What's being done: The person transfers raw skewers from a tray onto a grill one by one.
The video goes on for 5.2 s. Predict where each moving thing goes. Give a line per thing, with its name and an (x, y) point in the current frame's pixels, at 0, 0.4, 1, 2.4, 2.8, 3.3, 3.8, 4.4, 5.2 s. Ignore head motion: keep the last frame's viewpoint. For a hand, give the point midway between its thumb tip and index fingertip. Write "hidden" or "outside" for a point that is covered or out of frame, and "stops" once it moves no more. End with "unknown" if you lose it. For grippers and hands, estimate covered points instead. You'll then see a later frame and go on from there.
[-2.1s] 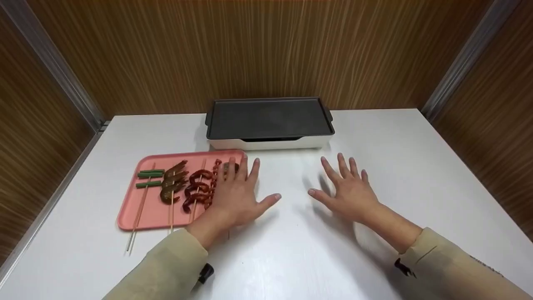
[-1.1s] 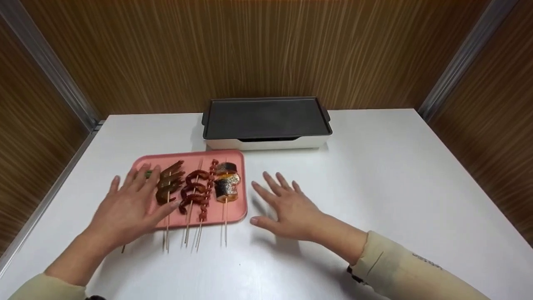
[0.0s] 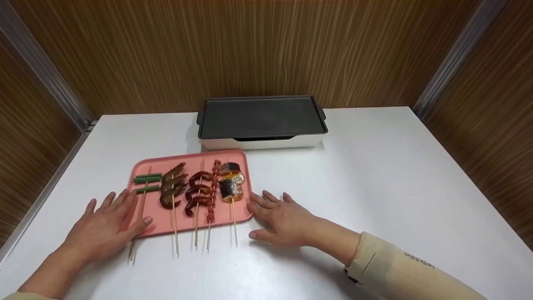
green pepper skewer: (147, 185) (144, 185) (138, 186) stops
left hand: (148, 204) (147, 206) (144, 207) (136, 211) stops

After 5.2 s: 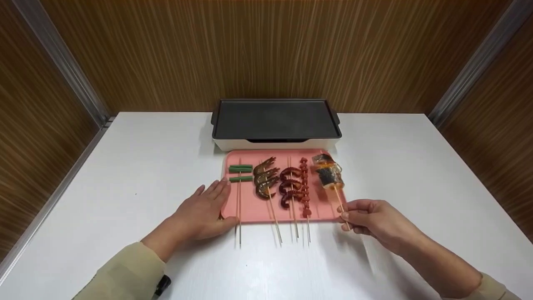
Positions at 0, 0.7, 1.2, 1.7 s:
fish chunk skewer: (329, 174) (336, 134) (328, 114) (325, 114)
right hand: (343, 211) (349, 173) (338, 148) (332, 140)

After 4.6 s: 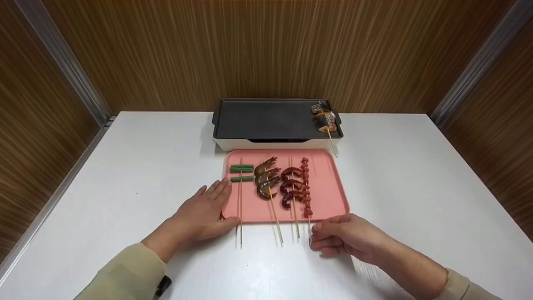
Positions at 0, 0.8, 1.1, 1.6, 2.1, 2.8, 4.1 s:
red meat skewer: (306, 188) (306, 188) (308, 187) (312, 181) (313, 166) (316, 125) (306, 113)
right hand: (316, 229) (309, 230) (312, 229) (319, 228) (324, 215) (324, 174) (312, 141)

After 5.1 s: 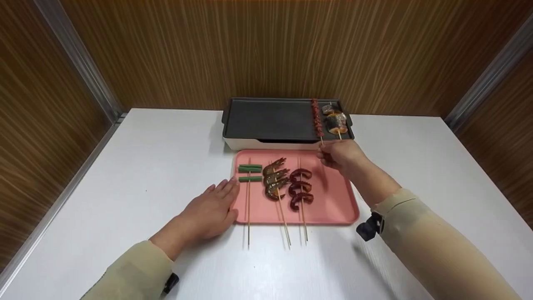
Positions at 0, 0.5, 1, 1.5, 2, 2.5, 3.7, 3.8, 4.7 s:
green pepper skewer: (250, 175) (250, 175) (250, 175) (250, 175) (250, 175) (250, 175) (251, 175) (252, 174) (252, 157)
right hand: (324, 146) (325, 152) (337, 171) (346, 196) (343, 202) stops

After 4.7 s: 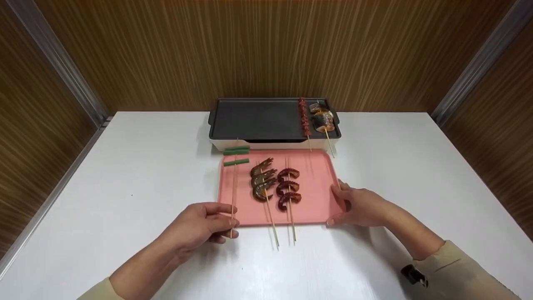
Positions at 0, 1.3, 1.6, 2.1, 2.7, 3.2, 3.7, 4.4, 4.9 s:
green pepper skewer: (236, 158) (226, 99) (223, 105) (226, 111) stops
left hand: (240, 212) (232, 142) (230, 141) (231, 142) (228, 148) (228, 170) (258, 213) (272, 217) (277, 219)

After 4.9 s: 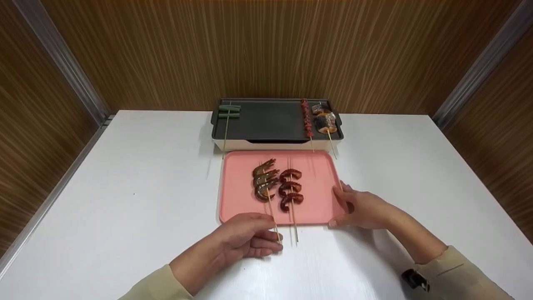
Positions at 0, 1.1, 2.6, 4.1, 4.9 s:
shrimp skewer: (266, 181) (265, 179) (266, 153) (255, 107) (252, 114)
left hand: (279, 220) (271, 220) (265, 202) (261, 138) (259, 142)

